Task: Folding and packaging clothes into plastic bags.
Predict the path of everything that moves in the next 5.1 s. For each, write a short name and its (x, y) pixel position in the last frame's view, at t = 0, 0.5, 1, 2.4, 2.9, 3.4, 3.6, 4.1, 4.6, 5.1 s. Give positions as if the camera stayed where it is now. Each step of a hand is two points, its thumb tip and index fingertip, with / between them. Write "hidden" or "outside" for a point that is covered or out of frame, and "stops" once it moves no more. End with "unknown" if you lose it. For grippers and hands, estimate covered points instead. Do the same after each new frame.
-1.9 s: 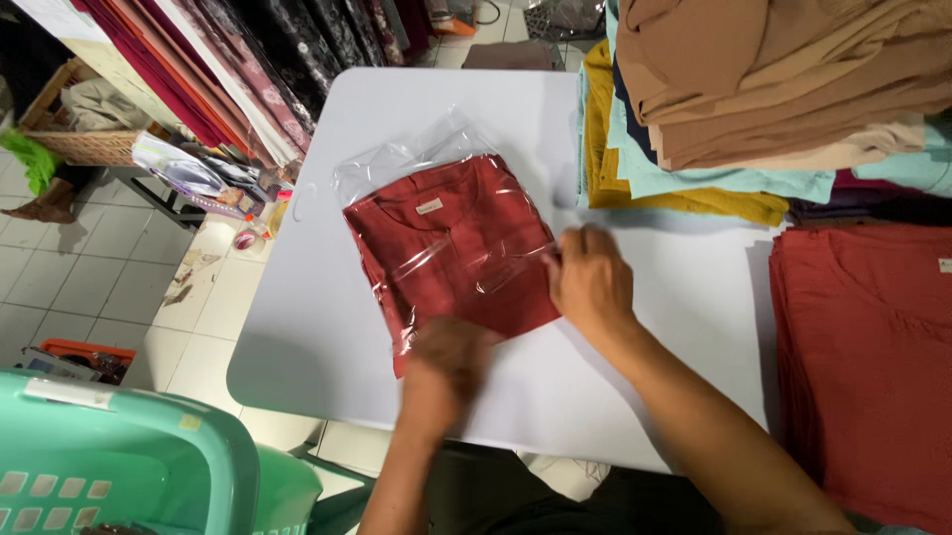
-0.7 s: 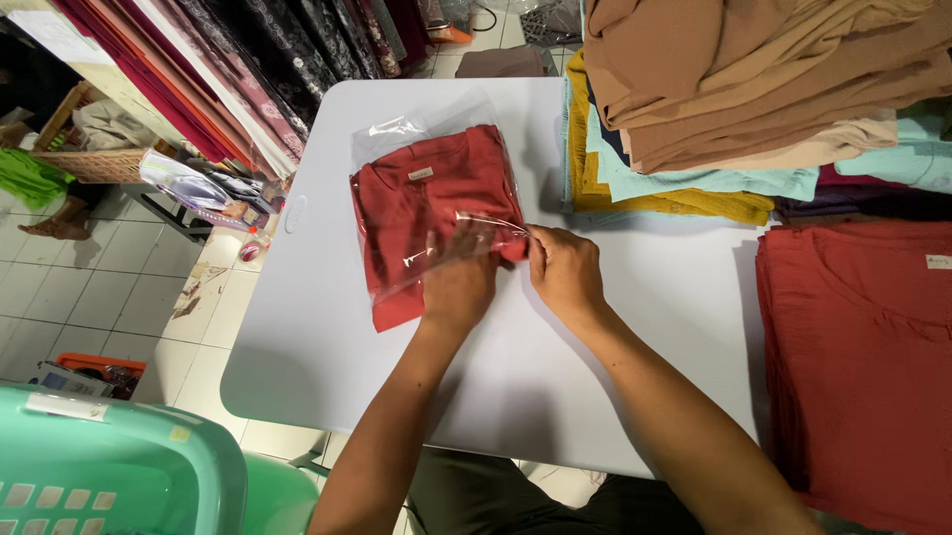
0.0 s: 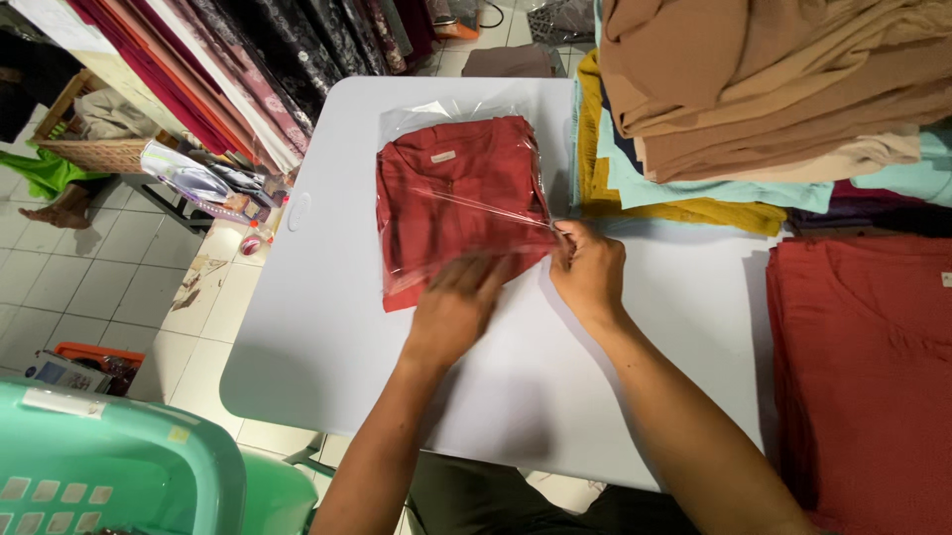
folded red shirt: (461, 205) (457, 207) (459, 196) (454, 202) (452, 202) (462, 198) (460, 200) (460, 210) (455, 226) (452, 220)
clear plastic bag: (461, 189) (457, 192) (455, 186) (451, 203) (450, 203) (455, 200) (453, 202) (460, 207) (455, 226) (453, 217)
left hand: (499, 296)/(504, 267) (377, 271)/(379, 259) (396, 278)/(397, 265) (405, 308)/(408, 276) (411, 307)/(415, 286) (435, 330)/(421, 295) (392, 319)/(390, 278) (462, 309)/(431, 276) (502, 348)/(502, 338) (517, 274)/(519, 238)
right hand: (559, 246)/(557, 235) (453, 338)/(425, 319) (436, 266)/(412, 243) (495, 274)/(468, 232) (467, 310)/(448, 252) (410, 282)/(381, 240) (409, 285)/(387, 253) (521, 278)/(523, 230) (561, 283)/(564, 259) (565, 249)/(561, 242)

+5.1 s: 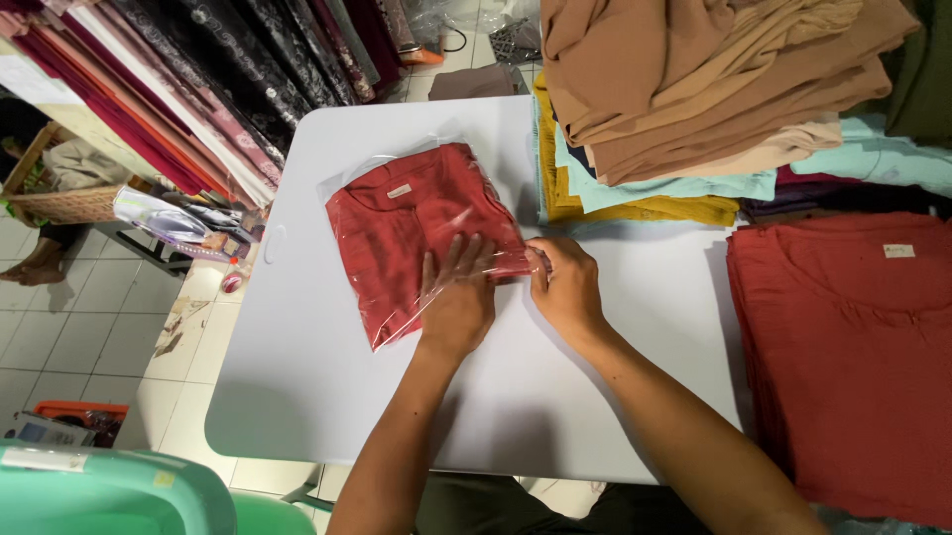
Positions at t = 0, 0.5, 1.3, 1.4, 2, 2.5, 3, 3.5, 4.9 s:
folded red shirt: (424, 241) (422, 240) (423, 221) (426, 235) (438, 244) (444, 248) (439, 257) (427, 230) (416, 220)
clear plastic bag: (424, 238) (421, 237) (423, 221) (425, 238) (440, 251) (449, 255) (442, 263) (431, 239) (418, 232)
left hand: (492, 286)/(491, 251) (493, 290)/(494, 246) (485, 281)/(496, 241) (499, 297)/(506, 251) (490, 226)/(487, 216) (506, 245)/(502, 217) (373, 289)/(362, 302) (362, 272)/(347, 272) (357, 314)/(368, 319)
right hand: (535, 258)/(530, 252) (536, 267)/(521, 246) (530, 270)/(519, 235) (537, 279)/(518, 244) (556, 309)/(548, 257) (547, 276)/(551, 245) (525, 259)/(529, 250) (515, 237)/(527, 222) (391, 301)/(369, 271)

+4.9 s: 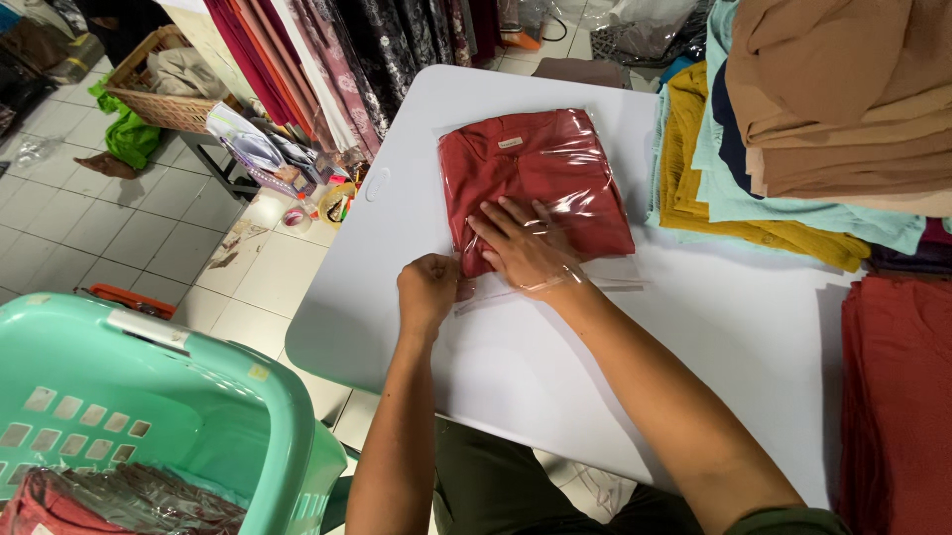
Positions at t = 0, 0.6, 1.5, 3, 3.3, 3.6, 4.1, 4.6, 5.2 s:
folded red shirt: (533, 190) (528, 191) (516, 187) (533, 203) (486, 191) (523, 220) (538, 236) (549, 231) (540, 221)
clear plastic bag: (534, 202) (531, 203) (518, 197) (535, 213) (488, 199) (527, 234) (543, 251) (551, 247) (549, 234)
left hand: (456, 267)/(462, 274) (459, 255)/(466, 272) (472, 268)/(459, 276) (389, 254)/(393, 273) (400, 250)/(415, 264) (414, 242)/(439, 263) (462, 262)/(442, 253) (539, 314)/(538, 313) (573, 294)/(566, 291)
right hand: (488, 263)/(473, 229) (491, 266)/(482, 246) (444, 205)/(437, 174) (466, 243)/(461, 241) (482, 157)/(508, 167) (605, 213)/(598, 213) (622, 275)/(641, 249) (576, 369)/(555, 363) (538, 200)/(567, 168)

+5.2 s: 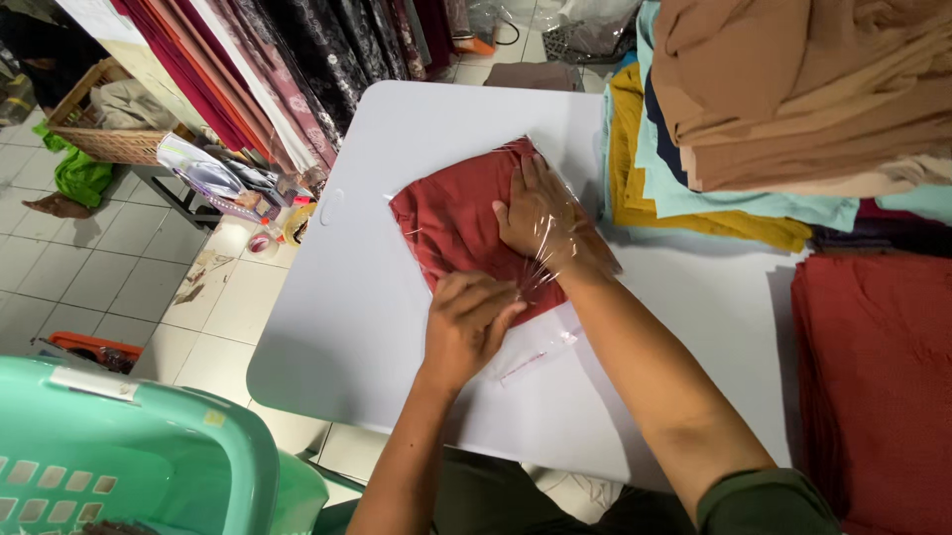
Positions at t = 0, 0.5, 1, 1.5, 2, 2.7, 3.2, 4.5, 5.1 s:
folded red shirt: (498, 230) (498, 238) (498, 239) (501, 225) (500, 228) (499, 234) (500, 233) (494, 212) (494, 212)
clear plastic bag: (504, 245) (504, 252) (501, 253) (506, 240) (506, 243) (505, 247) (504, 245) (492, 226) (497, 225)
thin adhesive backing strip: (543, 355) (549, 348) (548, 348) (531, 342) (570, 326) (538, 344) (535, 340) (512, 315) (535, 312)
left hand: (527, 306)/(522, 304) (385, 251)/(402, 254) (413, 255)/(413, 261) (401, 258)/(407, 258) (411, 259)/(412, 256) (414, 260)/(413, 257) (440, 300)/(431, 311) (428, 330)/(427, 319) (432, 337)/(433, 336)
right hand: (493, 210)/(519, 176) (471, 211)/(512, 163) (467, 206)/(498, 162) (442, 261)/(433, 220) (457, 337)/(440, 293) (593, 273)/(604, 246) (597, 278)/(609, 253) (573, 277)/(559, 255) (441, 347)/(440, 348)

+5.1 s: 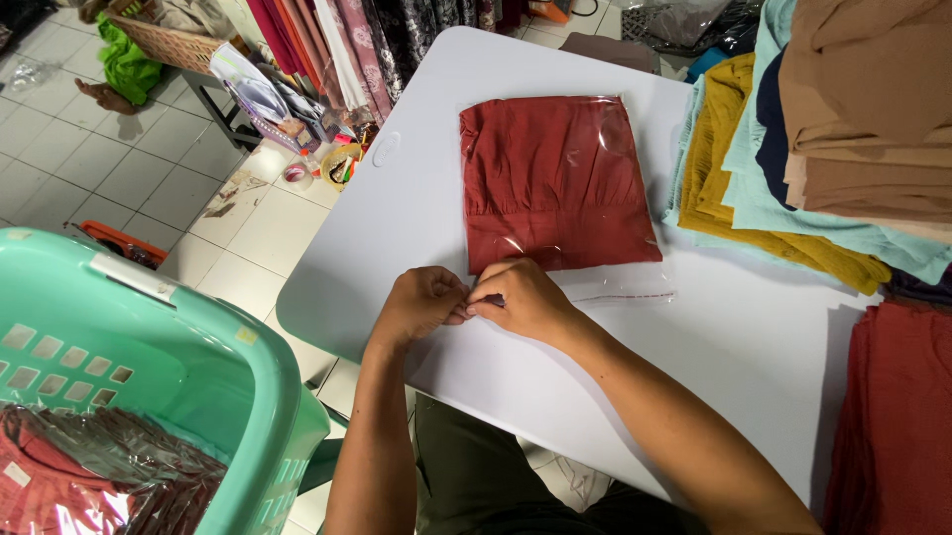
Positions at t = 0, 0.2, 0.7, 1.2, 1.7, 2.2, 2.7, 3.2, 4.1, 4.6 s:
thin adhesive backing strip: (577, 299) (576, 298) (580, 301) (581, 301) (642, 314) (676, 303) (739, 292) (719, 280) (737, 267) (800, 299)
right hand: (474, 313)/(473, 314) (474, 312)/(477, 313) (489, 326)/(491, 324) (588, 310)/(588, 304) (640, 336)/(640, 337) (676, 308)/(675, 310) (716, 291)/(716, 304) (702, 278)/(704, 277) (765, 277)/(745, 282) (668, 296)/(660, 279)

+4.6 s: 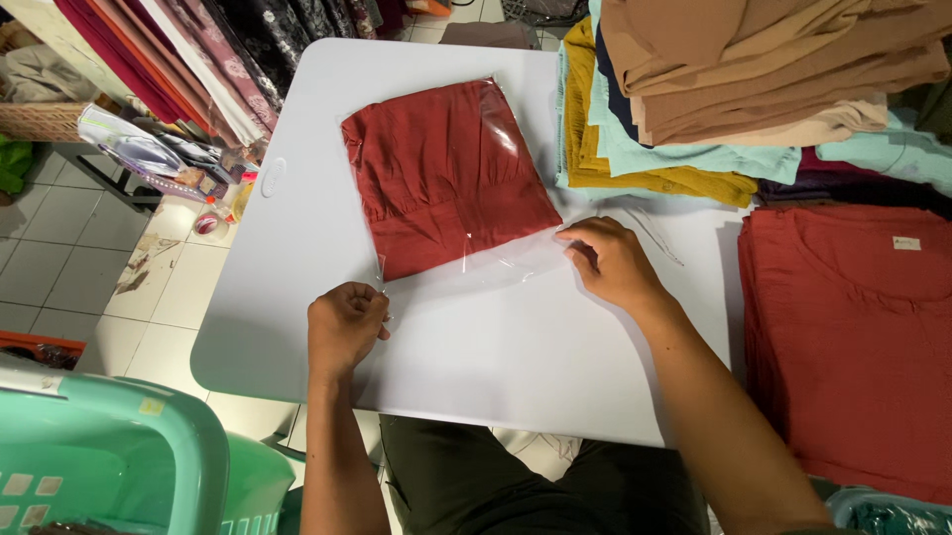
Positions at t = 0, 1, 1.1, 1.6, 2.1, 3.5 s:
left hand: (377, 309)/(380, 308) (377, 312)/(381, 312) (378, 311)/(381, 310) (373, 308)/(379, 287) (399, 317)/(400, 317) (370, 298)/(378, 293)
right hand: (571, 256)/(560, 242) (568, 263)/(563, 247) (569, 262)/(563, 247) (590, 246)/(573, 234) (584, 247)/(569, 254) (570, 246)/(569, 239)

